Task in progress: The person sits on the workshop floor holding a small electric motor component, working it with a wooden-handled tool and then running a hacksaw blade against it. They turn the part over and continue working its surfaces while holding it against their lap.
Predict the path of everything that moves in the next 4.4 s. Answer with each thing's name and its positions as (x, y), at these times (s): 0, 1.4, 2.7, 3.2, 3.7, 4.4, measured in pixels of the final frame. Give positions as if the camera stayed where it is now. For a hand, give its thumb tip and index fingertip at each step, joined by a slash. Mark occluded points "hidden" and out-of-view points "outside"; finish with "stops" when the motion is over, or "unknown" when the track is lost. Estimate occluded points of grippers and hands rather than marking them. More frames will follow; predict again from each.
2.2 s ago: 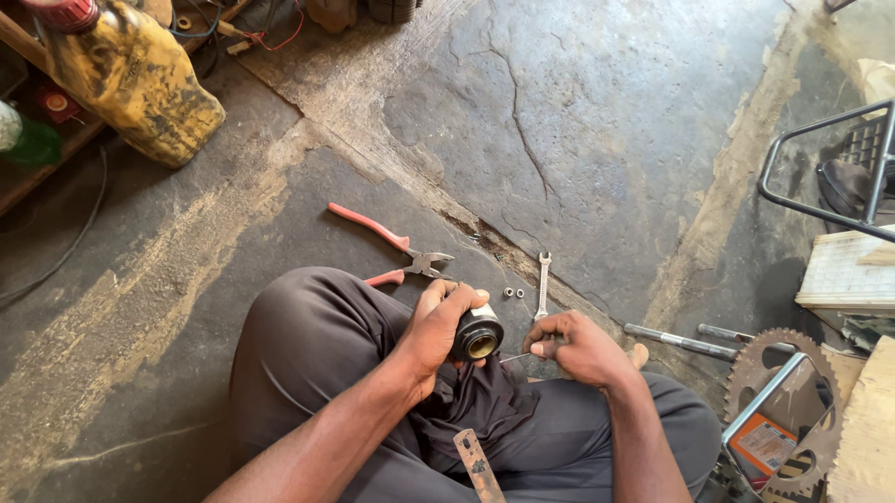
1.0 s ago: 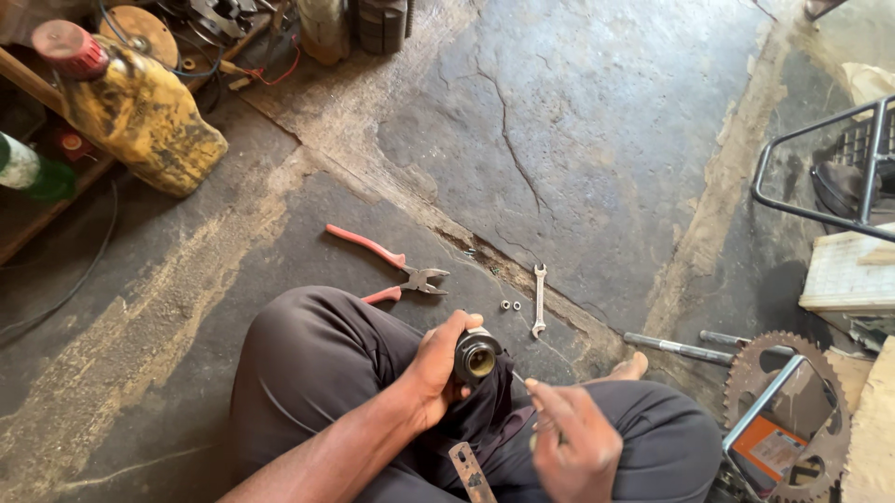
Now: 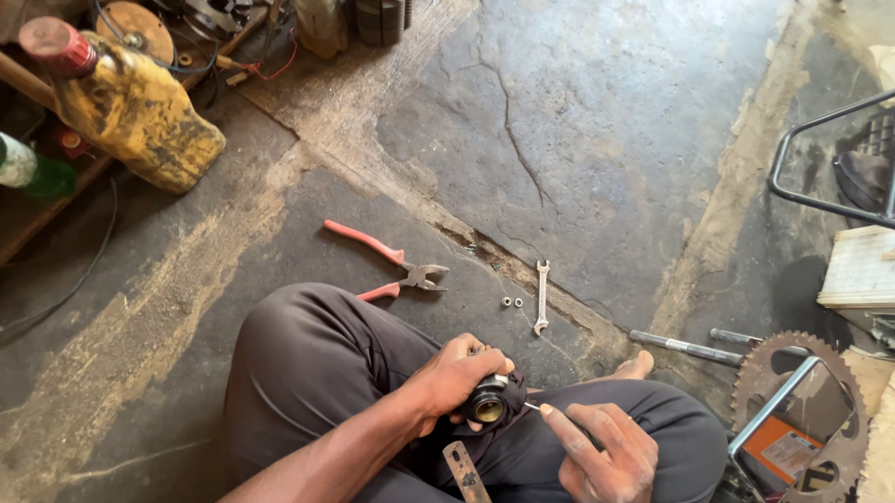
black cylindrical starter solenoid: (487, 402) (492, 393) (489, 390) (484, 369) (486, 375) (495, 370)
wooden-handled scraping tool: (545, 412) (544, 413) (553, 404) (544, 395) (544, 395) (554, 396)
dark cloth rag: (503, 416) (509, 402) stops
left hand: (508, 358)/(495, 365) (506, 348)/(490, 355) (504, 345)/(490, 358) (488, 326)/(496, 357) (491, 330)/(495, 361) (499, 324)/(498, 348)
right hand: (572, 446)/(551, 405) (563, 438)/(548, 405) (578, 429)/(560, 393) (564, 413)/(550, 387) (563, 425)/(549, 390) (563, 421)/(550, 384)

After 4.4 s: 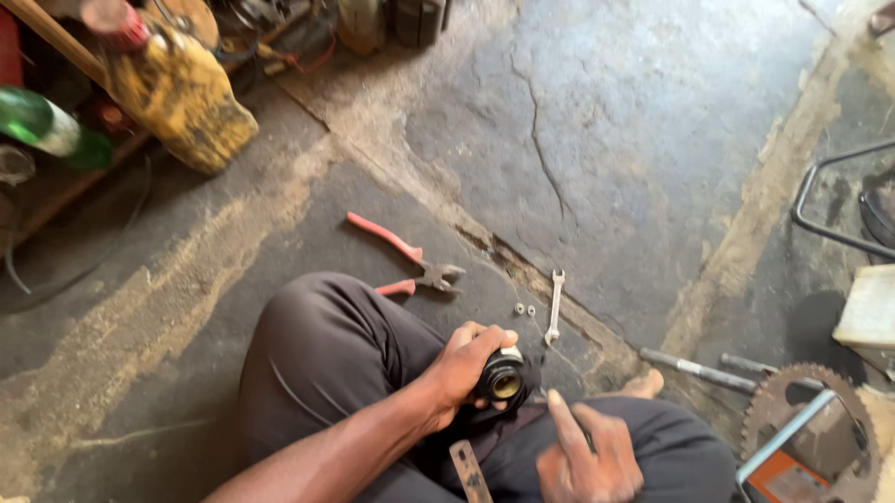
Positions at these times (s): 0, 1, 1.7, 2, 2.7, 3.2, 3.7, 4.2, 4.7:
black cylindrical starter solenoid: (502, 376) (511, 361) (494, 326) (510, 345) (477, 325) (486, 357) (497, 358) (513, 367) (512, 378)
wooden-handled scraping tool: (559, 408) (550, 426) (498, 454) (554, 462) (629, 377) (649, 349) (656, 390) (582, 430) (541, 429)
dark cloth rag: (516, 409) (500, 398) (496, 419) (496, 419) (496, 419) (496, 419) (496, 419) (496, 419) hidden
left hand: (510, 331)/(506, 355) (506, 321)/(509, 345) (526, 341)/(476, 253) (542, 393)/(514, 266) (510, 356)/(503, 302) (504, 374)/(510, 338) (528, 383)/(519, 343) (546, 402)/(540, 353) (538, 403)/(537, 364)
right hand: (566, 433)/(557, 395) (547, 425)/(530, 394) (515, 458)/(495, 437) (573, 478)/(543, 469) (649, 335)/(640, 314) (616, 342)/(602, 333) (588, 384)/(601, 371) (547, 407)/(562, 403) (546, 436)/(556, 420)

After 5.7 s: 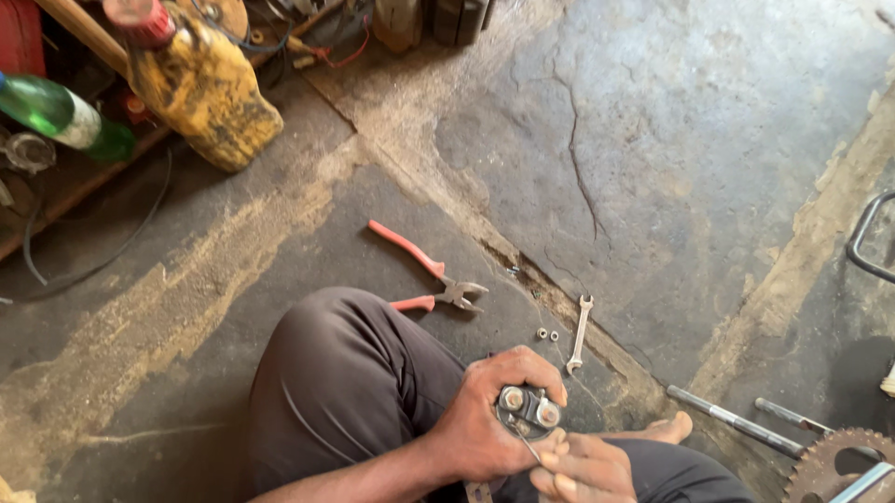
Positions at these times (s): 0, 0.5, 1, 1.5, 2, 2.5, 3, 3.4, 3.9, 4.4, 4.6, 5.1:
black cylindrical starter solenoid: (526, 412) (524, 424) (520, 406) (521, 408) (518, 405) (518, 403) (521, 401) (519, 396) stops
wooden-handled scraping tool: (540, 462) (539, 472) (520, 451) (533, 454) (530, 452) (533, 451) (559, 488) (546, 481) (556, 489) (587, 482) (594, 482) (605, 481)
left hand: (560, 439)/(551, 400) (558, 455)/(556, 415) (553, 439)/(549, 402) (557, 435)/(548, 397) (552, 432)/(542, 395) (551, 430)/(541, 397) (548, 427)/(543, 390) (543, 419)/(540, 384) stops
right hand: (542, 452)/(572, 461) (545, 478)/(561, 469) (529, 460)/(536, 449) (520, 462)/(554, 468) (532, 450)/(562, 458) (522, 455)/(550, 465) (544, 442)/(564, 461) (525, 445)/(548, 459) (533, 445)/(554, 457) (537, 444)/(557, 446) (550, 450)/(570, 455) (541, 443)/(563, 443)

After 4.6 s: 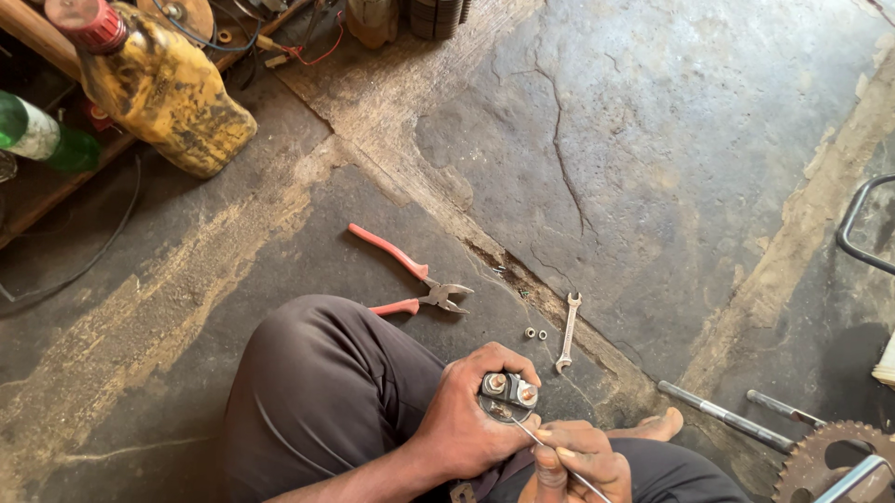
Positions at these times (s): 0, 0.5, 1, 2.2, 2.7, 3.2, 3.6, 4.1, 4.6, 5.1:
black cylindrical starter solenoid: (506, 395) (503, 397) (506, 402) (499, 403) (500, 403) (504, 407) stops
wooden-handled scraping tool: (586, 482) (597, 480) (601, 486) (599, 481) (599, 483) (603, 482) (607, 486) (603, 488) (598, 492) (587, 497)
left hand: (538, 422)/(527, 386) (535, 422)/(525, 387) (540, 423)/(529, 390) (530, 422)/(519, 391) (533, 418)/(521, 390) (538, 427)/(525, 395) (545, 432)/(530, 401) stops

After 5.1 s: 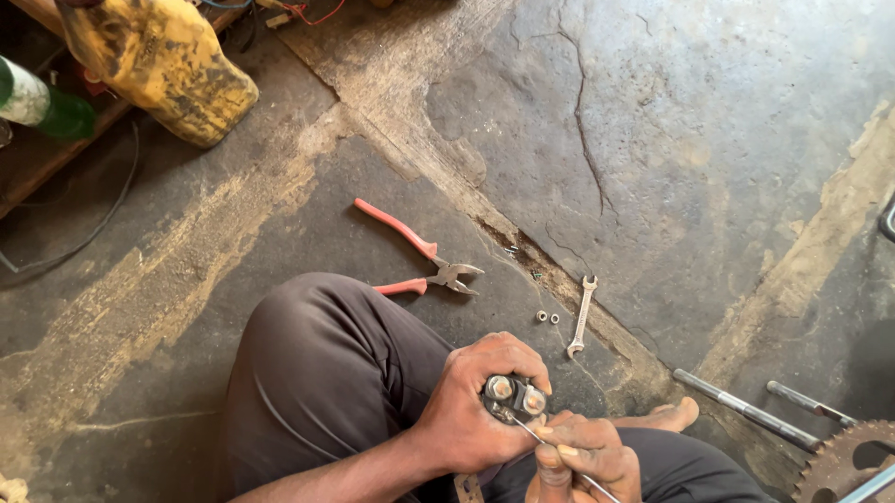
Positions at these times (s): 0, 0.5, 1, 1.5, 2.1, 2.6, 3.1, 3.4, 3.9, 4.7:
black cylindrical starter solenoid: (510, 398) (514, 399) (512, 402) (515, 406) (512, 402) (513, 403) (513, 399) (514, 399) (519, 398) (539, 401)
wooden-handled scraping tool: (594, 483) (605, 483) (603, 483) (607, 483) (610, 485) (610, 483) (612, 482) (595, 485) (606, 472) (623, 464)
left hand: (553, 420)/(537, 389) (557, 422)/(541, 392) (554, 424)/(538, 394) (553, 430)/(541, 400) (553, 425)/(537, 399) (556, 427)/(537, 398) (551, 426)/(538, 396) (546, 425)/(538, 394) (553, 424)/(541, 389) (557, 439)/(557, 366)
right hand: (546, 452)/(568, 452) (556, 450)/(579, 452) (552, 449)/(576, 448) (556, 454)/(577, 453) (551, 453)/(575, 451) (551, 451)/(576, 447) (555, 449)/(576, 445) (550, 444)/(571, 447) (540, 431)/(561, 435) (553, 441)/(562, 434)

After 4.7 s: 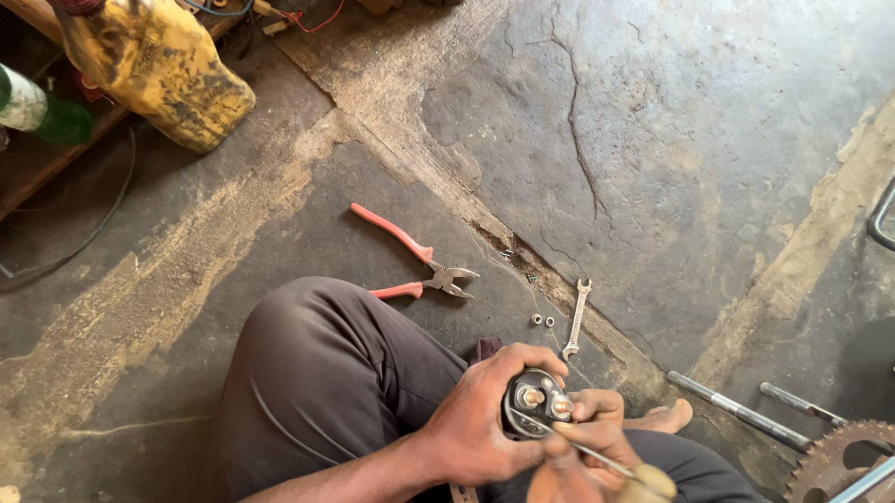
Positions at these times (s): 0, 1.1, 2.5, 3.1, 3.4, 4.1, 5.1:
black cylindrical starter solenoid: (534, 404) (540, 387) (535, 382) (534, 380) (534, 375) (535, 373) (520, 370)
wooden-handled scraping tool: (618, 467) (651, 468) (630, 460) (627, 454) (630, 456) (639, 452) (585, 463)
left hand: (552, 442)/(552, 368) (571, 424)/(558, 358) (569, 420)/(537, 352) (569, 415)/(533, 347) (567, 411)/(531, 343) (543, 407)/(533, 340) (541, 398)/(520, 341)
right hand: (549, 444)/(558, 437) (582, 422)/(601, 423) (563, 415)/(587, 417) (560, 410)/(580, 411) (563, 410)/(586, 415) (572, 408)/(593, 411) (540, 406)/(557, 413)

